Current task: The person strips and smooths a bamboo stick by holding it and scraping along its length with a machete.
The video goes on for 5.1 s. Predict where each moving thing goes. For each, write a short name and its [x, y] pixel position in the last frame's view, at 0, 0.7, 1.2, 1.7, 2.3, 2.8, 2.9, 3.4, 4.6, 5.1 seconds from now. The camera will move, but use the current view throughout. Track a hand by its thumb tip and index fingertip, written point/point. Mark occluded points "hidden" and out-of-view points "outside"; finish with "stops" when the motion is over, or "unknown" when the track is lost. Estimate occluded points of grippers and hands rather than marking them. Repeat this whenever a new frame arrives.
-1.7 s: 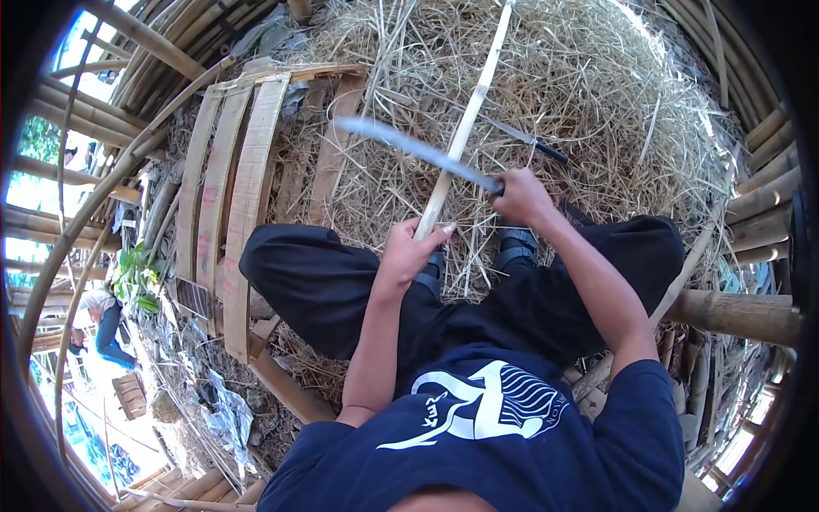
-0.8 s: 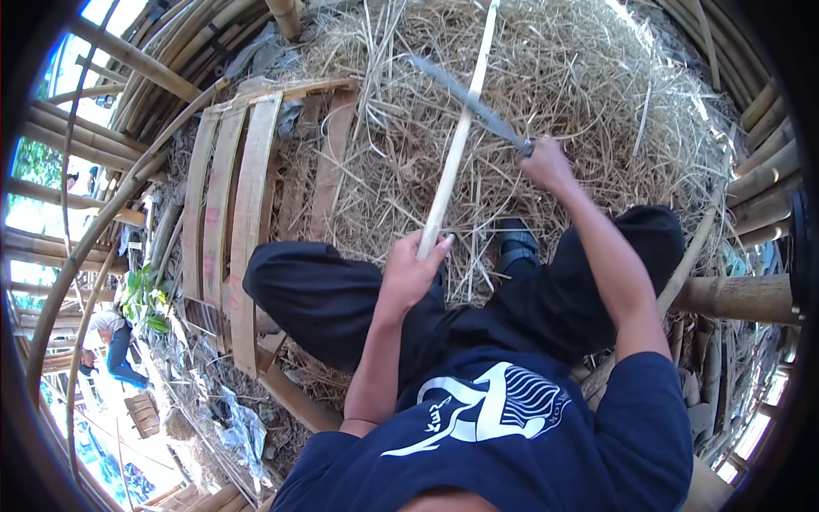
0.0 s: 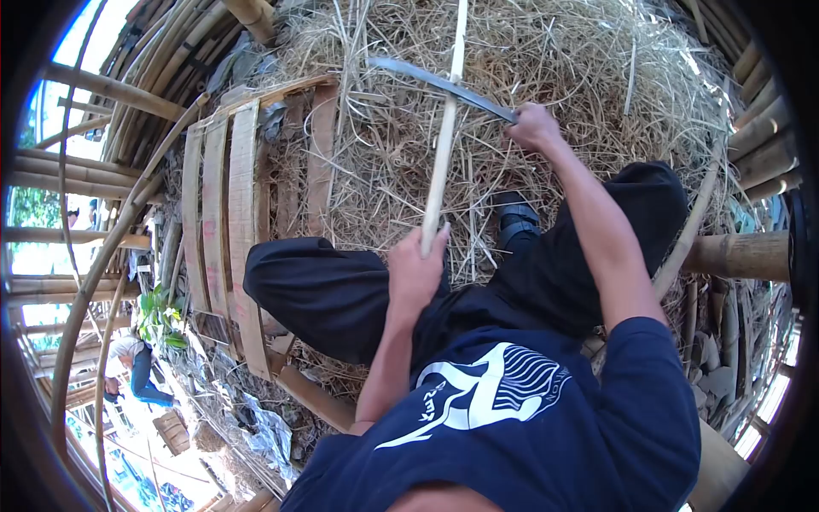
long pale bamboo stick: [447, 128] [442, 129] [426, 115] [425, 116] [443, 166] [435, 113] [434, 119] [431, 112] [421, 150] [371, 142]
machete with black handle: [454, 90] [471, 65] [395, 143] [383, 223] [496, 69] [390, 210] [392, 216] [396, 184] [420, 126] [380, 99]
left hand: [441, 228]/[431, 237] [434, 254]/[430, 262] [419, 237]/[416, 252] [431, 241]/[425, 237] [440, 301]/[422, 293] [441, 244]/[419, 248] [440, 252]/[419, 252] [431, 260]/[414, 254] [412, 313]/[397, 318] [273, 306]/[350, 311]
right hand: [512, 130]/[514, 128] [511, 119]/[518, 118] [479, 166]/[478, 161] [474, 231]/[465, 215] [520, 136]/[528, 137] [475, 218]/[467, 200] [475, 212]/[467, 194] [477, 205]/[472, 192] [493, 168]/[494, 162] [457, 159]/[461, 149]

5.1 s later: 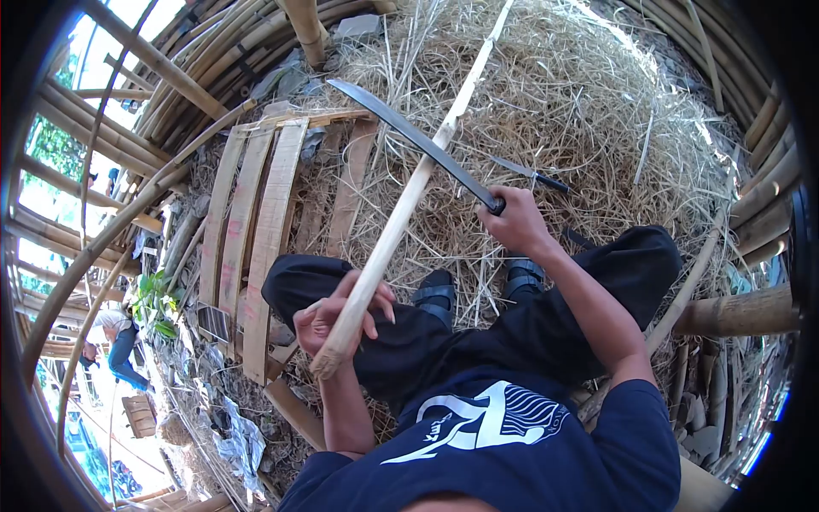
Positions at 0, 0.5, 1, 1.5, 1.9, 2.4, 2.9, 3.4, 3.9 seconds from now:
long pale bamboo stick: [420, 179] [374, 126] [345, 97] [354, 172] [354, 167] [360, 160] [374, 147] stops
machete with black handle: [425, 143] [420, 110] [426, 81] [384, 163] [374, 183] [373, 176] [371, 175] [368, 181] [378, 175]
left hand: [303, 305]/[373, 324] [270, 203]/[294, 198] [142, 268]/[216, 269] [235, 292]/[270, 304] [246, 276]/[277, 290] [251, 274]/[283, 284] [244, 278]/[281, 290] [239, 288]/[273, 303] [236, 289]/[269, 304]
right hand: [483, 209]/[487, 201] [491, 174]/[498, 166] [470, 162]/[480, 163] [458, 189]/[462, 188] [448, 196]/[450, 192] [445, 184]/[447, 180] [444, 171]/[445, 168] [438, 172]/[440, 171] [443, 167]/[447, 166]

